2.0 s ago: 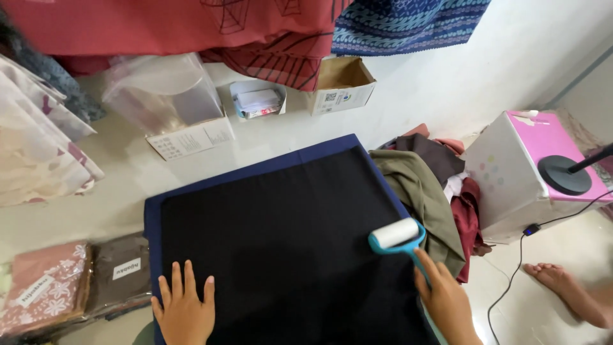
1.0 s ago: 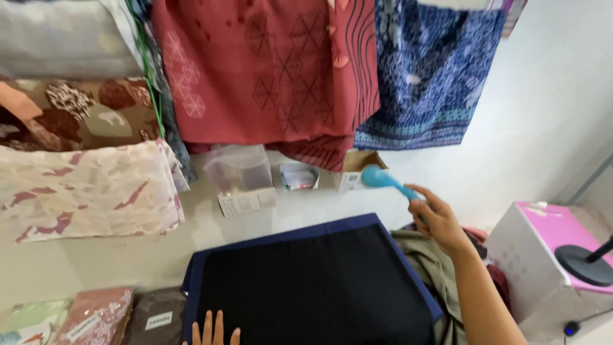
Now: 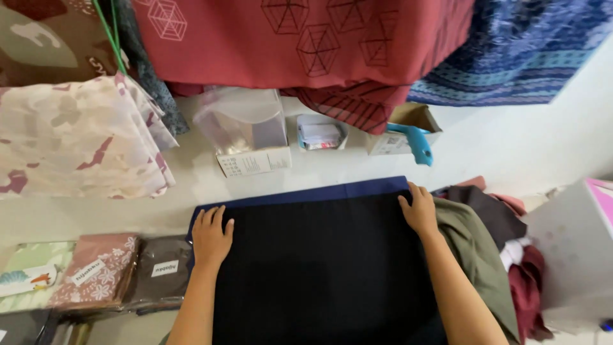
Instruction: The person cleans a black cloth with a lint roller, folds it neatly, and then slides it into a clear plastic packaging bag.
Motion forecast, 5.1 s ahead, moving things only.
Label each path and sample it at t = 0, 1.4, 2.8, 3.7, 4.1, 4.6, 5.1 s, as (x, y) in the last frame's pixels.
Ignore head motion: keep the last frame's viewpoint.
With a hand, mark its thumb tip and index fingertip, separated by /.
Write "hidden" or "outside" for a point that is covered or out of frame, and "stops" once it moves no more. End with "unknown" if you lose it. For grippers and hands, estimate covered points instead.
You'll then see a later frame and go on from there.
black cloth: (321, 283) outside outside (314, 263) (319, 261) (315, 266) (315, 266)
left hand: (230, 219)/(223, 207) outside (187, 332)/(189, 320) (212, 211)/(205, 216) (241, 214)/(226, 203) (219, 237)/(206, 222) (249, 307)/(240, 282)
right hand: (401, 196)/(409, 182) (499, 327)/(480, 315) (484, 310)/(499, 308) (394, 183)/(396, 182) (359, 195)/(364, 193) (400, 205)/(410, 192) (402, 278)/(404, 256)

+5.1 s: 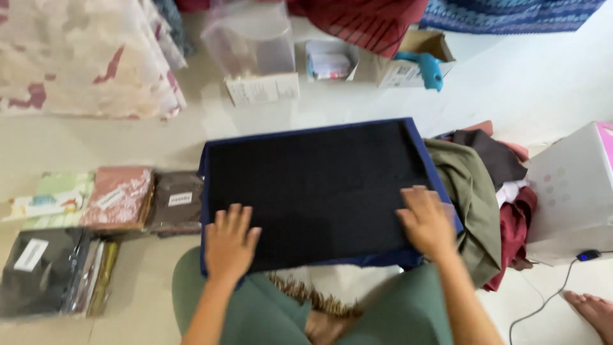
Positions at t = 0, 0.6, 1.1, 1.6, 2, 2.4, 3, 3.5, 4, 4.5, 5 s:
blue lint roller: (426, 65) (426, 65) (426, 65) (426, 65) (426, 65) (431, 66) (322, 180) (225, 154) (288, 174) (299, 186) (312, 140)
left hand: (257, 230)/(249, 209) (217, 242)/(214, 246) (216, 261)/(205, 254) (229, 229)/(216, 213) (257, 217)/(243, 194) (259, 216)/(245, 195) (243, 218)/(240, 208) (240, 219)/(237, 212) stops
right hand: (399, 209)/(403, 189) (450, 212)/(454, 217) (452, 227)/(455, 229) (430, 202)/(437, 188) (416, 201)/(432, 180) (441, 55)/(458, 54) (346, 207)/(346, 182) (235, 167)/(233, 154) (294, 195)/(294, 180) (307, 212)/(308, 193) (314, 156)/(318, 141)

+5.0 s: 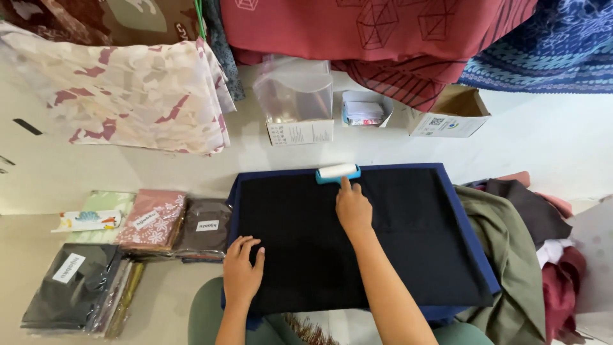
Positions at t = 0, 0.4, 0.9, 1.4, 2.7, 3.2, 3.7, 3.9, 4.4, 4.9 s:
blue lint roller: (339, 176) (381, 219) (386, 201) (409, 174) (453, 229) (490, 119) (467, 122) stops
black cloth: (352, 238) (352, 238) (352, 238) (352, 238) (352, 238) (352, 238) (352, 238) (352, 238) (338, 242) (340, 224)
right hand: (340, 192)/(344, 178) (384, 246)/(389, 227) (390, 226)/(393, 209) (412, 192)/(416, 177) (458, 259)/(464, 238) (519, 158)/(518, 133) (533, 127)/(507, 124) (390, 275)/(396, 236) (439, 311)/(415, 285) (484, 243)/(488, 236)

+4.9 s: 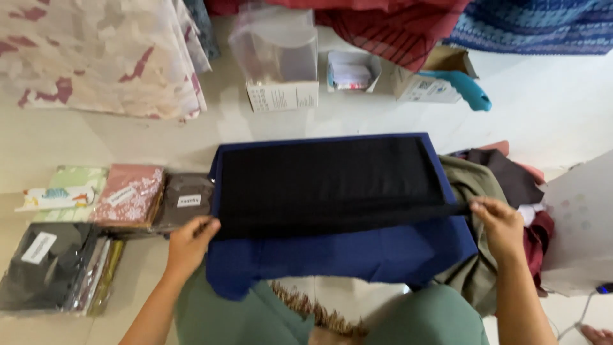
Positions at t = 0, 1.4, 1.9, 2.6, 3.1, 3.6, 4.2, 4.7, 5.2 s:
blue lint roller: (460, 82) (460, 82) (460, 82) (460, 82) (460, 82) (460, 82) (460, 82) (466, 72) (285, 231)
black cloth: (333, 192) (328, 176) (356, 207) (337, 218) (339, 219) stops
left hand: (217, 225)/(217, 224) (233, 153)/(231, 156) (193, 186)/(184, 186) (244, 186)/(239, 178) (327, 186)/(321, 188) (334, 218)/(336, 199) (257, 215)/(244, 193) (252, 212)/(241, 193) (205, 224)/(212, 195)
right hand: (471, 206)/(475, 199) (420, 144)/(422, 144) (519, 181)/(513, 183) (430, 178)/(438, 170) (346, 186)/(351, 186) (334, 225)/(333, 204) (444, 187)/(440, 176) (472, 82)/(483, 85) (304, 256)/(295, 238)

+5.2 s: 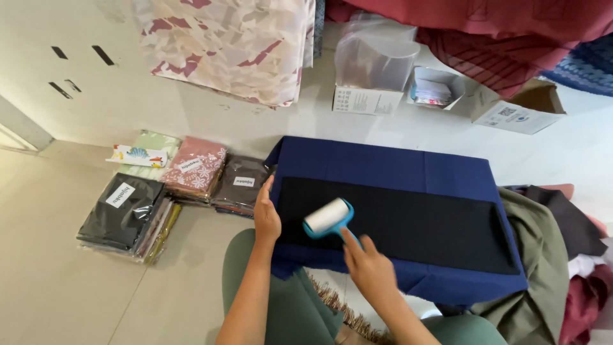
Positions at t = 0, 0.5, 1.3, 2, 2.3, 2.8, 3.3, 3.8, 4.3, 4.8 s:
blue lint roller: (332, 222) (333, 223) (368, 230) (390, 213) (424, 267) (424, 210) (461, 236) (468, 258) (493, 219) (506, 280)
left hand: (265, 201)/(271, 177) (296, 201)/(297, 184) (299, 203)/(295, 185) (337, 211)/(329, 189) (339, 211)/(331, 189) (335, 212)/(328, 190) stops
right hand: (346, 249)/(342, 230) (347, 252)/(343, 234) (377, 264)/(379, 244) (399, 245)/(401, 227) (443, 306)/(442, 283) (429, 241)/(435, 223) (465, 271)/(475, 251) (474, 299)/(485, 276) (493, 249)/(505, 232) (511, 325)/(527, 300)

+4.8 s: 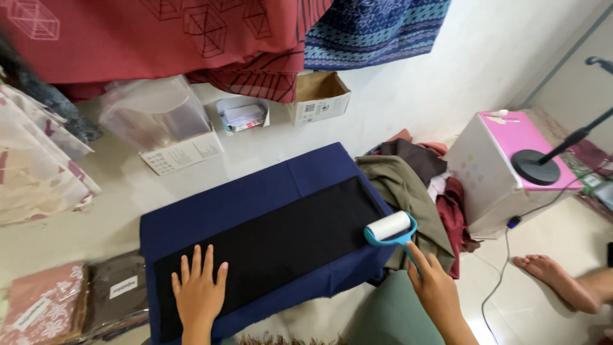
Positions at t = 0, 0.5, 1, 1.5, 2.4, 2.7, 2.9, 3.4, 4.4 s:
blue lint roller: (393, 233) (344, 104) (322, 101) (329, 103) stops
black cloth: (273, 252) (273, 252) (273, 252) (270, 254) (318, 218) (327, 220) (332, 219) (332, 219) (302, 245)
left hand: (225, 264)/(209, 247) (166, 287)/(150, 286) (184, 290)/(175, 296) (177, 295)/(172, 268) (344, 198)/(341, 180) (364, 209)/(357, 190) (358, 209)/(359, 192) (291, 241)/(300, 217) (264, 201)/(259, 193)
right hand: (412, 268)/(409, 242) (370, 134)/(367, 113) (326, 106)/(334, 74) (286, 296)/(258, 226) (351, 215)/(354, 195) (372, 225)/(362, 199) (375, 213)/(368, 196) (278, 274)/(290, 246) (345, 187)/(338, 176)

